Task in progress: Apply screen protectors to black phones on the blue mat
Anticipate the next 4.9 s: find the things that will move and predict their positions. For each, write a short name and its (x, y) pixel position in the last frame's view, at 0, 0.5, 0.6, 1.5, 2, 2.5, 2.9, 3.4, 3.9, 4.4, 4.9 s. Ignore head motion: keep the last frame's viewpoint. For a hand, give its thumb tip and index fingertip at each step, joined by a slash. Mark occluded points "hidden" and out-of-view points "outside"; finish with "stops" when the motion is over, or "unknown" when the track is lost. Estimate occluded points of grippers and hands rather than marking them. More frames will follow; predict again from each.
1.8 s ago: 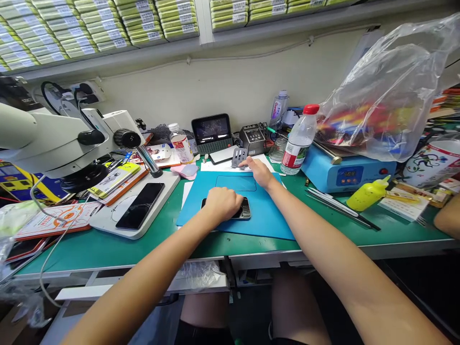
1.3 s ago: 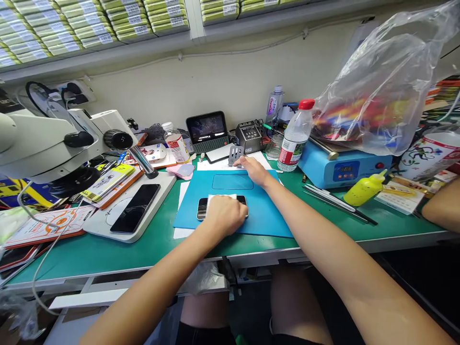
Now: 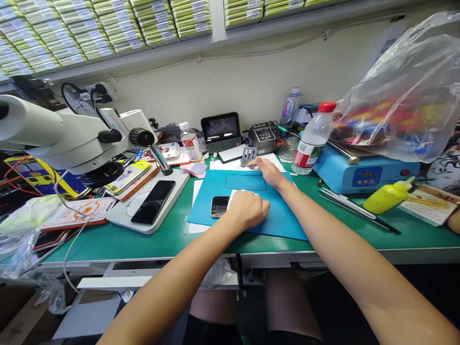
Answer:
white cleaning wipe: (234, 196) (228, 193) (217, 195) (248, 204) (250, 202) (221, 195) (238, 195) (217, 193) (227, 203) (239, 191) (217, 199)
left hand: (262, 204)/(256, 211) (231, 199)/(228, 207) (223, 200)/(219, 210) (267, 215)/(258, 223) (274, 215)/(264, 221) (229, 200)/(225, 211) (264, 198)/(257, 206) (224, 199)/(221, 209) (240, 212)/(233, 222) (261, 201)/(255, 209) (228, 205)/(224, 216)

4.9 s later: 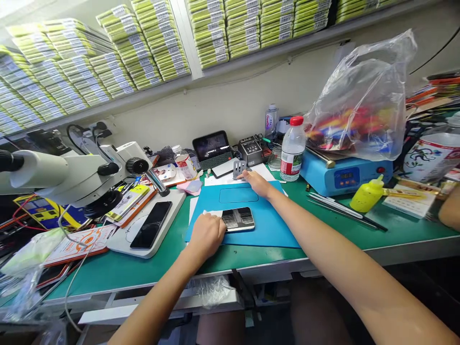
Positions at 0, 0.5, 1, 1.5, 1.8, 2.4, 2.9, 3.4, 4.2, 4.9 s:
white cleaning wipe: (210, 214) (237, 208) (208, 210) (232, 206) (219, 206) (232, 204) (223, 205) (213, 217) (227, 208) (250, 205)
left hand: (220, 219)/(218, 230) (253, 216)/(252, 223) (215, 215)/(214, 226) (255, 207)/(251, 215) (225, 211)/(223, 220) (251, 207)/(248, 215) (231, 209)/(228, 220) (222, 223)/(220, 236) (232, 215)/(227, 225) (255, 209)/(250, 219)

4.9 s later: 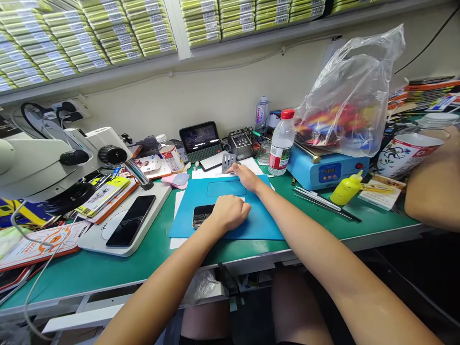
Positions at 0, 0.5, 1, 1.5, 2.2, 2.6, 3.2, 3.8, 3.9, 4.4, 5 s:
white cleaning wipe: (238, 198) (194, 206) (228, 200) (194, 212) (213, 196) (201, 211) (206, 201) (200, 206) (207, 203) (216, 196) (200, 204)
left hand: (243, 203)/(237, 212) (199, 213)/(196, 226) (242, 206)/(237, 214) (199, 218)/(196, 232) (220, 206)/(218, 213) (209, 218)/(204, 230) (213, 211)/(213, 216) (206, 214)/(201, 224) (216, 210)/(210, 219) (237, 199)/(231, 206) (207, 210)/(201, 221)

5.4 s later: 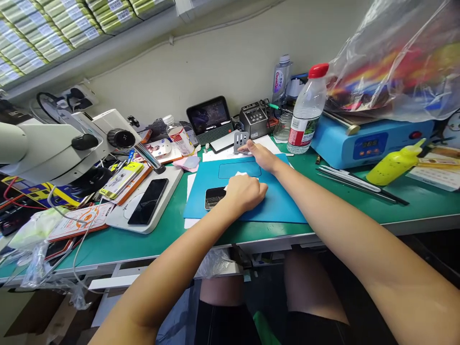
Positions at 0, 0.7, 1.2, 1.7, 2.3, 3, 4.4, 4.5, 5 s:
white cleaning wipe: (245, 175) (212, 187) (238, 186) (213, 187) (240, 182) (229, 190) (244, 190) (249, 188) (225, 182)
left hand: (260, 183)/(251, 191) (220, 194)/(215, 204) (258, 195)/(251, 202) (218, 193)/(216, 204) (259, 188)/(251, 195) (241, 198)/(235, 207) (255, 204)/(247, 211) (261, 199)/(252, 206) (228, 186)/(224, 194)

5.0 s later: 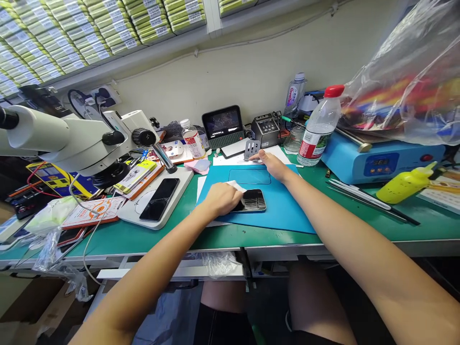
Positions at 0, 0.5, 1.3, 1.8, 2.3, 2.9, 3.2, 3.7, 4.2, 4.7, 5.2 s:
white cleaning wipe: (236, 187) (236, 199) (262, 188) (220, 191) (235, 200) (255, 183) (229, 188) (233, 198) (258, 185) (223, 195) (258, 191)
left hand: (239, 191)/(233, 199) (242, 212)/(234, 222) (268, 191)/(258, 199) (222, 195)/(218, 206) (240, 209)/(233, 219) (259, 188)/(251, 196) (231, 193)/(226, 203) (238, 205)/(232, 216) (264, 191)/(255, 199) (225, 200)/(221, 211) (266, 198)/(257, 205)

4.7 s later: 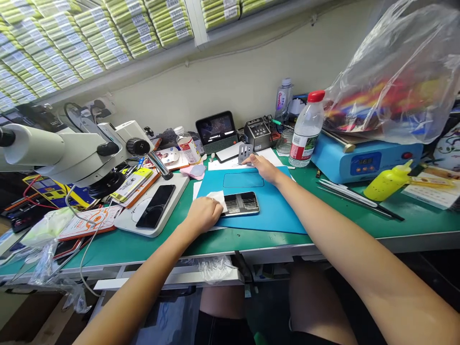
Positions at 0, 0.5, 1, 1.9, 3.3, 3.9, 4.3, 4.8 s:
white cleaning wipe: (217, 199) (251, 194) (216, 196) (231, 188) (219, 201) (233, 188) (220, 201) (239, 188)
left hand: (219, 204)/(216, 216) (258, 200)/(251, 207) (218, 199)/(215, 210) (235, 191)/(231, 201) (224, 211)/(220, 222) (237, 195)/(233, 202) (226, 210)/(222, 221) (241, 192)/(237, 201)

